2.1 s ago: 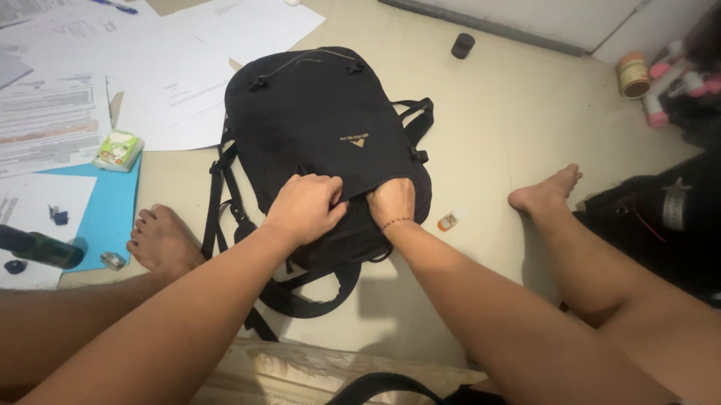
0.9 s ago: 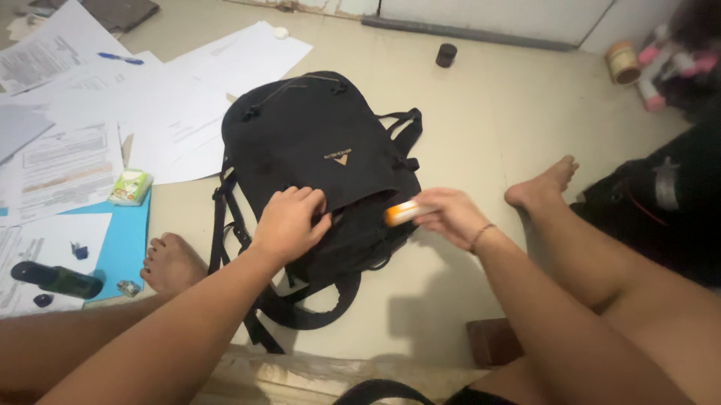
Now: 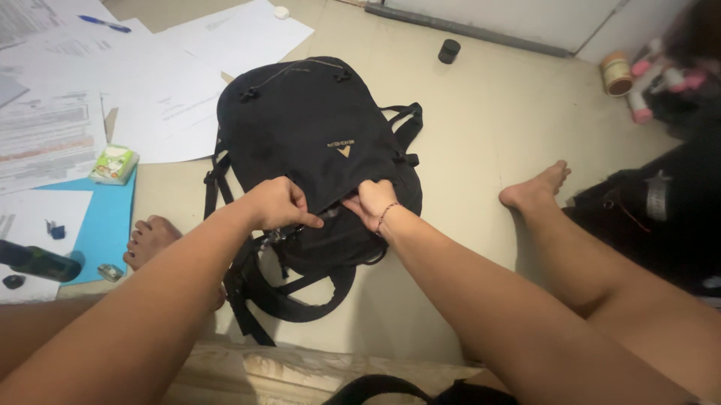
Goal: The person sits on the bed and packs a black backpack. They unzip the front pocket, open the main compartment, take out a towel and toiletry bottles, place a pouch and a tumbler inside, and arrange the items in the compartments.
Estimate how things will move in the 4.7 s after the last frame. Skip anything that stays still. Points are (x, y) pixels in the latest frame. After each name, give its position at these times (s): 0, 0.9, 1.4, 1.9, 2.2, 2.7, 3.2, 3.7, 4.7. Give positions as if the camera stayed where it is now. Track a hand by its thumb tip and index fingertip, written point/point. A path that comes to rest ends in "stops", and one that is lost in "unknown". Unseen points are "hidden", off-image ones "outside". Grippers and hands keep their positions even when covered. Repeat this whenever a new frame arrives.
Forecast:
black backpack: (317, 164) (319, 164) (320, 164) (320, 162) (319, 164) (322, 161) (322, 161) (322, 163) (349, 158)
left hand: (316, 227)/(294, 223) (324, 210)/(306, 214) (305, 189)/(304, 197) (305, 244)/(282, 214) (319, 242)/(288, 218) (330, 242)/(300, 218) (322, 256)/(295, 219) (321, 251)/(291, 243) (341, 225)/(351, 207)
right hand: (355, 178)/(346, 174) (350, 216)/(353, 210) (314, 210)/(323, 210) (324, 206)/(332, 218) (350, 202)/(360, 211) (430, 179)/(437, 188) (385, 224)/(388, 231) (366, 229)/(363, 249) (463, 223)/(477, 241)

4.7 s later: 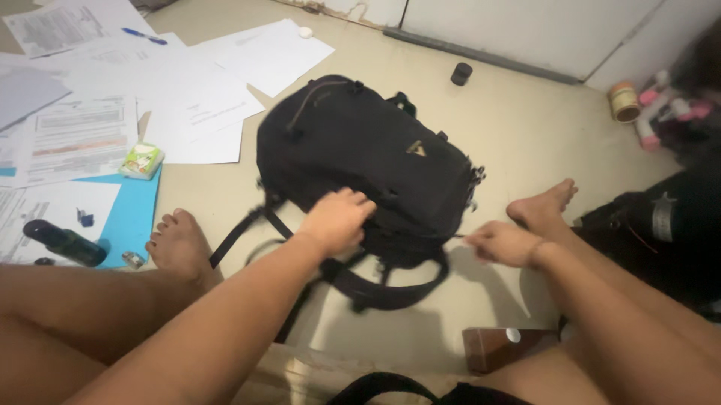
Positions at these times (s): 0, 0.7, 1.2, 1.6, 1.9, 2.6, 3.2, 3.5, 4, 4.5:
black backpack: (363, 169) (383, 175) (386, 176) (385, 176) (385, 177) (386, 175) (386, 175) (385, 177) (383, 195) (378, 193)
left hand: (352, 232)/(362, 216) (310, 234)/(299, 190) (366, 246)/(369, 228) (343, 223)/(331, 231) (263, 196)/(257, 203) (289, 211)/(282, 211) (294, 206)/(272, 203) (289, 208)/(274, 213) (338, 302)/(335, 291) (366, 291)/(347, 309)
right hand: (470, 237)/(484, 256) (400, 249)/(405, 263) (370, 244)/(374, 256) (379, 258)/(388, 233) (381, 262)/(383, 228) (389, 261)/(388, 257) (394, 255)/(398, 254) (398, 267)/(407, 273) (425, 237)/(430, 232) (388, 300)/(400, 299)

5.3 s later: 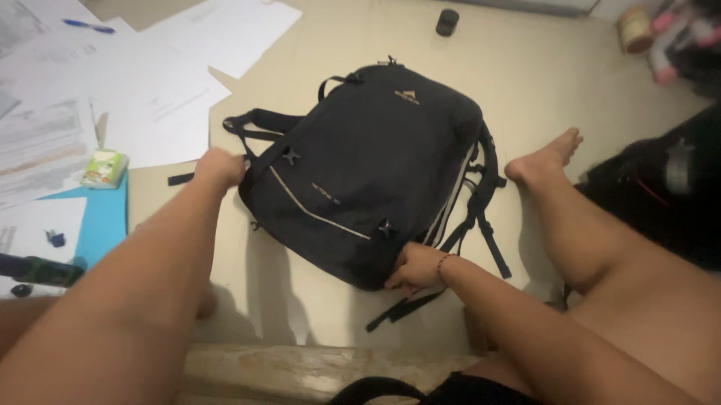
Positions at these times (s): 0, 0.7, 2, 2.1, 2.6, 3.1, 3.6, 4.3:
left hand: (245, 164)/(239, 166) (330, 163)/(306, 142) (164, 38)/(194, 32) (154, 65)/(175, 64) (237, 152)/(215, 101) (166, 38)/(152, 36) (206, 132)/(156, 98) (334, 213)/(241, 212)
right hand: (389, 283)/(399, 287) (393, 257)/(398, 266) (405, 189)/(412, 212) (405, 191)/(416, 214) (430, 188)/(445, 192) (445, 218)/(446, 212) (436, 218)/(444, 209) (445, 204)/(440, 215)

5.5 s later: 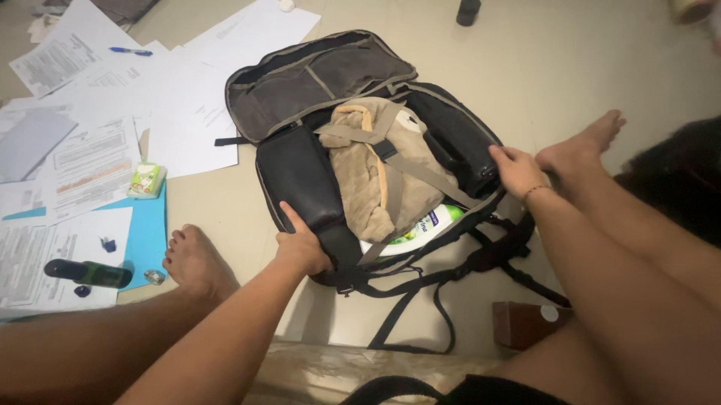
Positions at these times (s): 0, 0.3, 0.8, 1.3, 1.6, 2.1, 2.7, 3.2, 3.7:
black backpack: (377, 180) (378, 182) (374, 175) (374, 176) (374, 175) (375, 152) stops
left hand: (333, 270)/(298, 220) (308, 254)/(282, 193) (280, 233)/(249, 174) (319, 234)/(272, 185) (330, 280)/(280, 186) (333, 223)/(293, 168) (343, 223)/(301, 166) stops
right hand: (494, 149)/(500, 150) (499, 165)/(509, 175) (495, 198)/(490, 196) (428, 251)/(423, 203) (405, 239)/(393, 194) (412, 209)/(397, 169) (390, 141)/(387, 109) (390, 141)/(382, 114) (384, 140)/(375, 123)

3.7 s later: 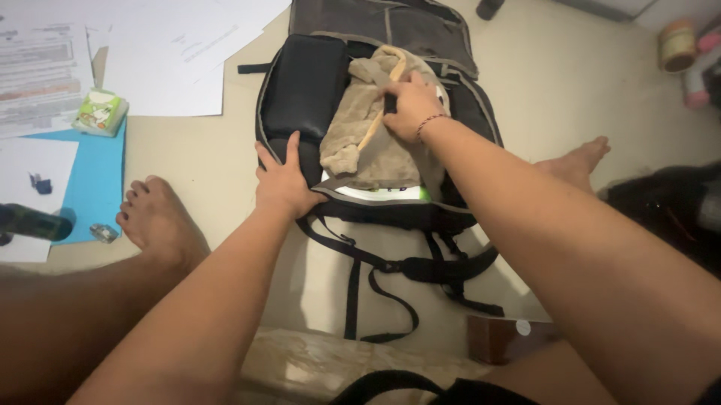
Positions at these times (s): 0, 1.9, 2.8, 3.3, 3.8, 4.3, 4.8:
beige towel: (377, 121) (507, 27) (330, 285) (346, 290) (352, 299) (381, 313) (381, 313)
left hand: (325, 202)/(294, 130) (324, 205)/(295, 129) (296, 185)/(289, 217) (305, 245)/(294, 258) (315, 274)/(312, 261) (352, 216)/(342, 182) (340, 230)/(343, 213)
right hand: (386, 120)/(379, 99) outside (406, 252)/(393, 250) (400, 263)/(392, 263) (390, 320)/(400, 283) (403, 218)/(409, 205) (381, 201)/(406, 166)

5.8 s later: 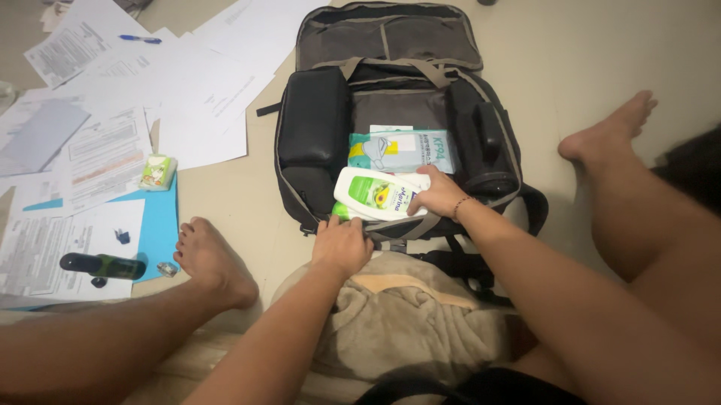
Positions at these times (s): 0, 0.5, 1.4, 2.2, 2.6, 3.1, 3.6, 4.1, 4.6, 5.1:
black backpack: (395, 149) (394, 148) (394, 139) (390, 135) (386, 138) (387, 138) (388, 134) (394, 143) stops
white and green lotion bottles: (383, 195) (383, 214) (399, 243) (395, 234) (417, 243) (417, 243) (417, 243) (412, 239) stops
bunch of sachets and mask packets: (400, 150) (400, 150) (400, 150) (400, 150) (391, 155) (391, 151) (465, 113) (424, 207) (232, 158) (235, 173)
left hand: (369, 241)/(357, 231) (365, 242)/(355, 227) (332, 218)/(330, 212) (383, 231)/(362, 211) (383, 232)/(366, 219) (381, 238)/(366, 227) (362, 214)/(350, 209) (418, 211)/(414, 200) (246, 154)/(219, 149) (252, 205)/(230, 179)
right hand: (409, 213)/(419, 170) (405, 234)/(406, 205) (424, 259)/(404, 224) (398, 250)/(400, 221) (412, 190)/(407, 135) (418, 158)/(409, 142) (473, 131)/(460, 121) (417, 219)/(404, 197) (412, 222)/(410, 205) (420, 230)/(422, 215)

